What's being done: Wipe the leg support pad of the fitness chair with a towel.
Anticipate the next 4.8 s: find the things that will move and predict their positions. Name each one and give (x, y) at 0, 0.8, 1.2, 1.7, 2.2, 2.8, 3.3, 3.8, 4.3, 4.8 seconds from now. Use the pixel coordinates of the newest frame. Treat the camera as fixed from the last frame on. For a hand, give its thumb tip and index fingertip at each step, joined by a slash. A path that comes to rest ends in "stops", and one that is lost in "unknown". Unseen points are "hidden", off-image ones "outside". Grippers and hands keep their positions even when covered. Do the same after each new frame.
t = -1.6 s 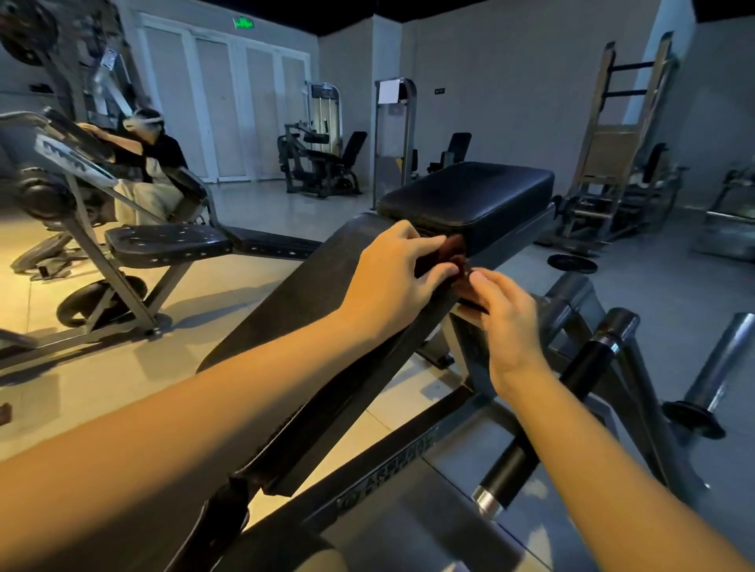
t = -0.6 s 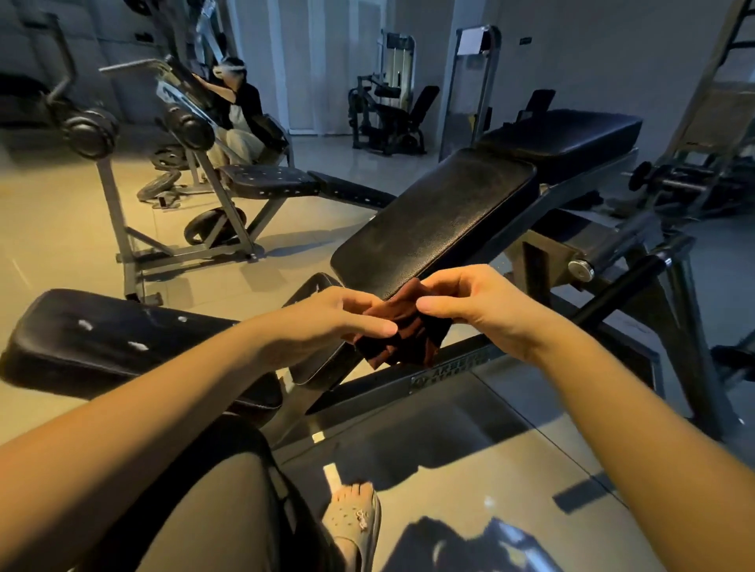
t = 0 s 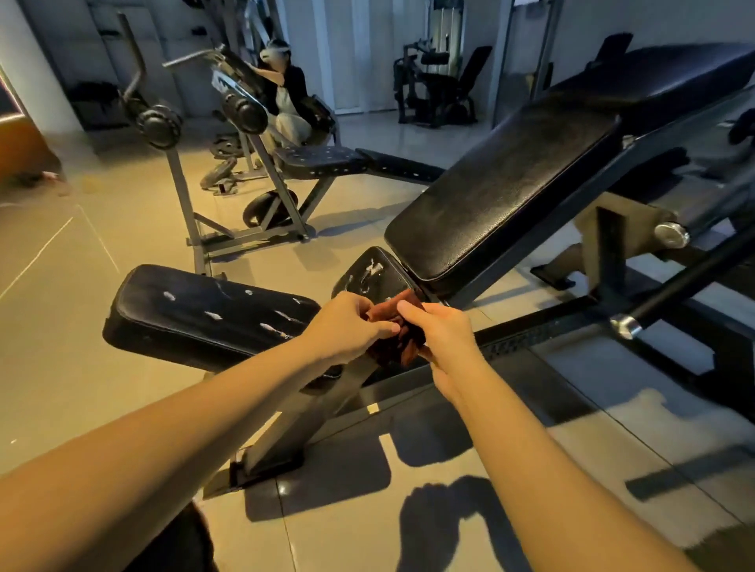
small reddish-brown towel: (399, 324) (395, 365) (400, 351) (391, 362) (416, 332) (371, 381) (378, 387) (378, 382) (378, 372) (385, 370)
left hand: (399, 323)/(383, 328) (366, 348)/(355, 332) (374, 338)/(365, 324) (376, 337)/(365, 327) (375, 334)/(367, 321) stops
right hand: (402, 305)/(398, 306) (411, 339)/(408, 345) (422, 327)/(415, 334) (409, 336)/(404, 348) (434, 309)/(428, 315) (381, 354)/(377, 366) (390, 359)/(382, 367) (389, 353)/(382, 361) (392, 347)/(387, 352) (401, 345)/(397, 352)

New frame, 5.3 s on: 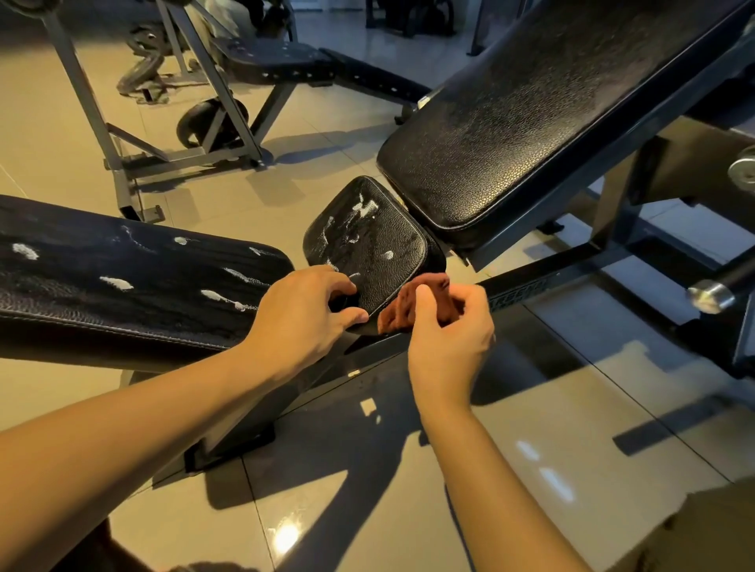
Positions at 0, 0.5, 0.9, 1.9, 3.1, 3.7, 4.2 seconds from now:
small reddish-brown towel: (413, 303) (419, 296) (406, 305) (333, 240) (356, 203) (336, 199) (314, 228)
left hand: (369, 306)/(355, 280) (364, 311)/(357, 280) (412, 339)/(401, 290) (330, 222)/(339, 218) (359, 201)/(360, 194) (336, 193)/(332, 188) (311, 225)/(308, 224)
right hand: (430, 288)/(442, 291) (437, 281)/(448, 281) (423, 280)/(415, 285) (403, 213)/(418, 160) (420, 282)/(424, 185) stops

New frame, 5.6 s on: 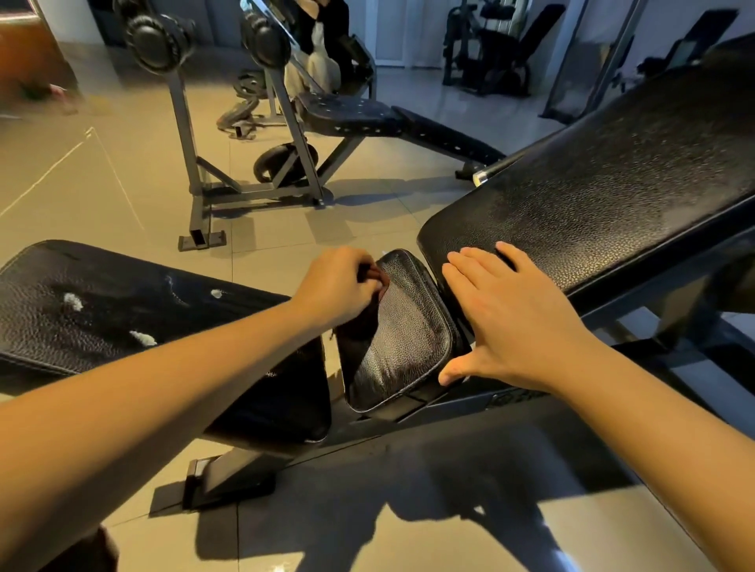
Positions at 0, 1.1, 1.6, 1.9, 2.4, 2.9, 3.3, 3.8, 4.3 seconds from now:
small reddish-brown towel: (376, 282) (394, 282) (381, 319) (345, 315) (358, 332) (395, 362) (395, 327) (419, 326) (413, 320)
left hand: (380, 280)/(376, 274) (396, 284)/(399, 272) (379, 326)/(386, 312) (345, 316)/(347, 313) (350, 331)/(354, 323) (387, 360)/(397, 351) (391, 325)/(400, 316) (412, 329)/(420, 315) (408, 321)/(413, 307)

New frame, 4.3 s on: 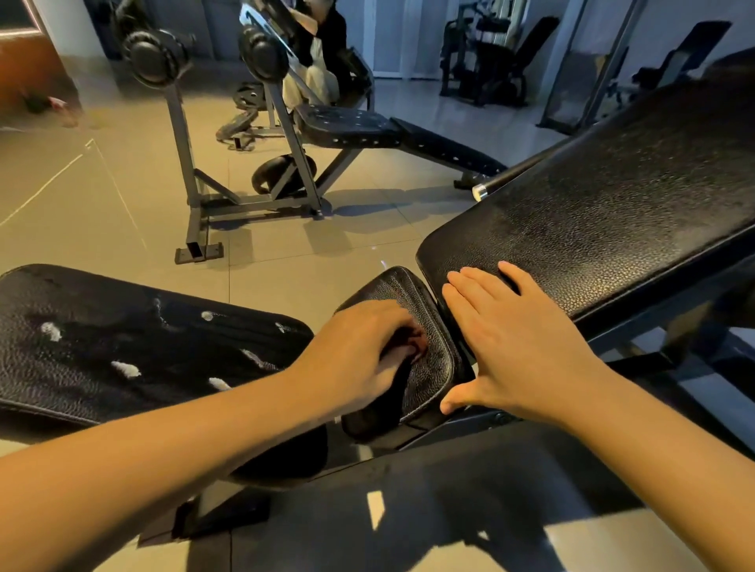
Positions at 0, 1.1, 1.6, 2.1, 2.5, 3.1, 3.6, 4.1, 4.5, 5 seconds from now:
small reddish-brown towel: (413, 343) (395, 302) (382, 309) (360, 320) (381, 360) (343, 332) (365, 306) (377, 295) (369, 289) (383, 280)
left hand: (407, 344)/(413, 329) (393, 302)/(395, 290) (377, 315)/(382, 304) (355, 320)/(360, 310) (375, 363)/(387, 348) (337, 329)/(339, 328) (359, 305)/(364, 298) (371, 298)/(371, 294) (368, 287)/(369, 287) (381, 278)/(381, 272)

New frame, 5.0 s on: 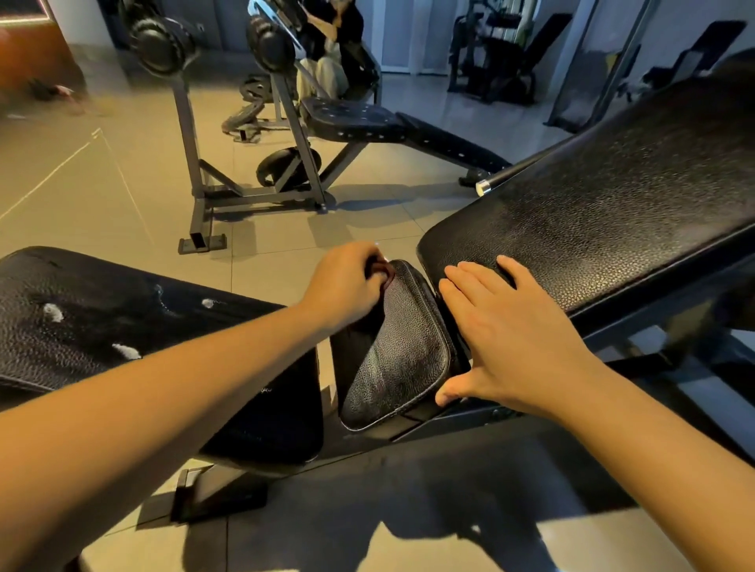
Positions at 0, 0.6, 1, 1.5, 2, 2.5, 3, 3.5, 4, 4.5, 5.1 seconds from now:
small reddish-brown towel: (383, 272) (376, 275) (366, 289) (360, 295) (353, 315) (362, 324) (364, 319) (367, 338) (414, 378) (407, 366) (365, 320)
left hand: (382, 270)/(382, 264) (373, 276)/(375, 269) (367, 291)/(371, 282) (357, 296)/(361, 286) (343, 313)/(344, 306) (356, 325)/(362, 316) (359, 318)/(354, 315) (364, 336)/(368, 329) (408, 383)/(416, 369) (396, 374)/(404, 359) (360, 319)/(358, 310)
right hand: (437, 409)/(462, 295) (435, 410)/(459, 294) (433, 408)/(454, 295) (435, 409)/(449, 300) stops

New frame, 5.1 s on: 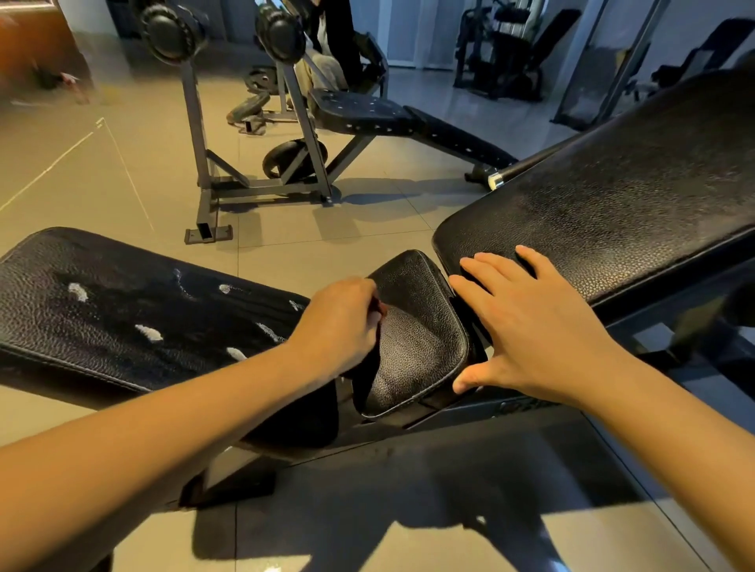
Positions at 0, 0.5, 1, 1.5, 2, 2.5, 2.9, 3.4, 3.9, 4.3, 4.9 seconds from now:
small reddish-brown towel: (380, 309) (401, 307) (441, 314) (429, 315) (428, 305) (433, 335) (436, 345) (423, 356) (388, 344) (362, 298) (379, 315)
left hand: (375, 308)/(373, 299) (400, 307)/(401, 298) (443, 318)/(445, 305) (441, 313)/(437, 309) (427, 310)/(430, 297) (430, 340)/(435, 327) (438, 347)/(441, 331) (421, 351)/(431, 339) (380, 341)/(392, 330) (356, 297)/(359, 297) (371, 315)/(379, 314)
right hand: (453, 393)/(464, 290) (456, 397)/(467, 290) (453, 392)/(475, 288) stops

